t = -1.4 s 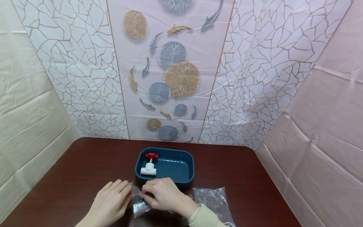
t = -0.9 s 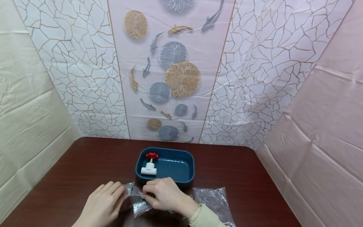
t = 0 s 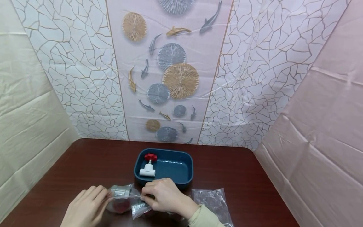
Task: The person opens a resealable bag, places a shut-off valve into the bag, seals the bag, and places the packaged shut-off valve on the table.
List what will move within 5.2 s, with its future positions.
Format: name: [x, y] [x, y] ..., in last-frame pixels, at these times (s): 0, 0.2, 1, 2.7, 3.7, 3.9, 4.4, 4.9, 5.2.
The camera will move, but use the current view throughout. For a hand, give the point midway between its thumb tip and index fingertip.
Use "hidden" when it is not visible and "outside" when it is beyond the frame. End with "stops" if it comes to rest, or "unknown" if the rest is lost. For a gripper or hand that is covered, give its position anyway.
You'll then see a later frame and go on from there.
left hand: [116, 195] [111, 197] [101, 198] [111, 199] [105, 199] stops

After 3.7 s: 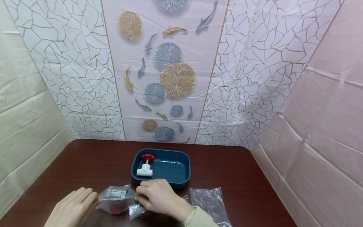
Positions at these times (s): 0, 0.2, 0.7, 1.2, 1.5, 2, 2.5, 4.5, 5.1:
left hand: [101, 199] [101, 200] [99, 199] [97, 200] [99, 199] [101, 197] [138, 179] outside outside
right hand: [141, 196] [141, 196] [140, 195] [140, 195] [141, 195] [141, 193] [163, 180] unknown

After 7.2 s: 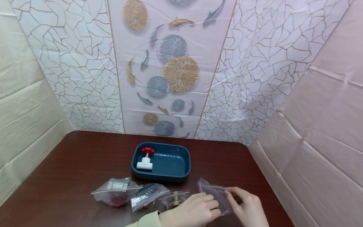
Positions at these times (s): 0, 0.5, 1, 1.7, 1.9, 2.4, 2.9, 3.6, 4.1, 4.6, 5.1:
white shut-off valve with red handle: [146, 160] [146, 160] [146, 160] [146, 160] [146, 160] [146, 160] [146, 160] [152, 159] [153, 158] [154, 163] [157, 162]
left hand: [221, 214] [222, 217] [219, 212] [211, 180] [205, 155] [183, 140] [162, 152] [154, 165] [153, 165] [158, 166] [162, 159]
right hand: [228, 191] [238, 179] [235, 180] [230, 181] [230, 181] [230, 182] [229, 184] [226, 188] stops

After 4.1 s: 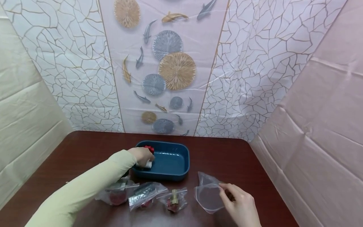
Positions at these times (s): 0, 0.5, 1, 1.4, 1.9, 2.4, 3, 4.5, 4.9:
clear resealable plastic bag: [209, 194] [209, 193] [209, 194] [207, 193] [207, 193] [206, 194] [204, 193] [205, 185] [205, 185]
white shut-off valve with red handle: [149, 158] [148, 162] [152, 161] [152, 161] [152, 160] [158, 144] [185, 160] [207, 212] [210, 209]
left hand: [152, 164] [156, 165] [160, 158] [161, 157] [161, 156] [168, 140] [193, 155] [212, 202] [213, 199]
right hand: [223, 187] [222, 187] [222, 188] [221, 188] [220, 188] [220, 188] [217, 187] stops

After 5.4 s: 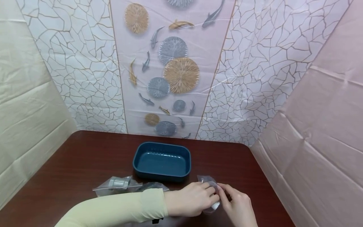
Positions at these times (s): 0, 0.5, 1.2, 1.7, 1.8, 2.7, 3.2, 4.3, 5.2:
clear resealable plastic bag: [210, 188] [213, 188] [214, 193] [211, 194] stops
white shut-off valve with red handle: [214, 203] [215, 204] [212, 201] [209, 196] [208, 195] [211, 197] [213, 192] [211, 194] [209, 195]
left hand: [214, 199] [218, 201] [217, 195] [208, 184] [206, 183] [206, 183] [207, 177] unknown
right hand: [221, 186] [222, 190] [223, 189] [223, 191] [222, 192] [226, 196] [230, 191] [232, 184] [233, 202]

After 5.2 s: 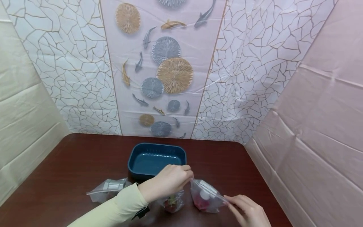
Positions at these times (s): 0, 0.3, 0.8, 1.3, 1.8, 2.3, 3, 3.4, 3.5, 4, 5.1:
left hand: [196, 178] [195, 179] [195, 183] [197, 186] [205, 191] [203, 192] [199, 190] stops
right hand: [228, 200] [230, 202] [231, 205] [227, 198] [209, 195] [209, 197] [212, 197] [220, 198] [222, 198] [227, 199] unknown

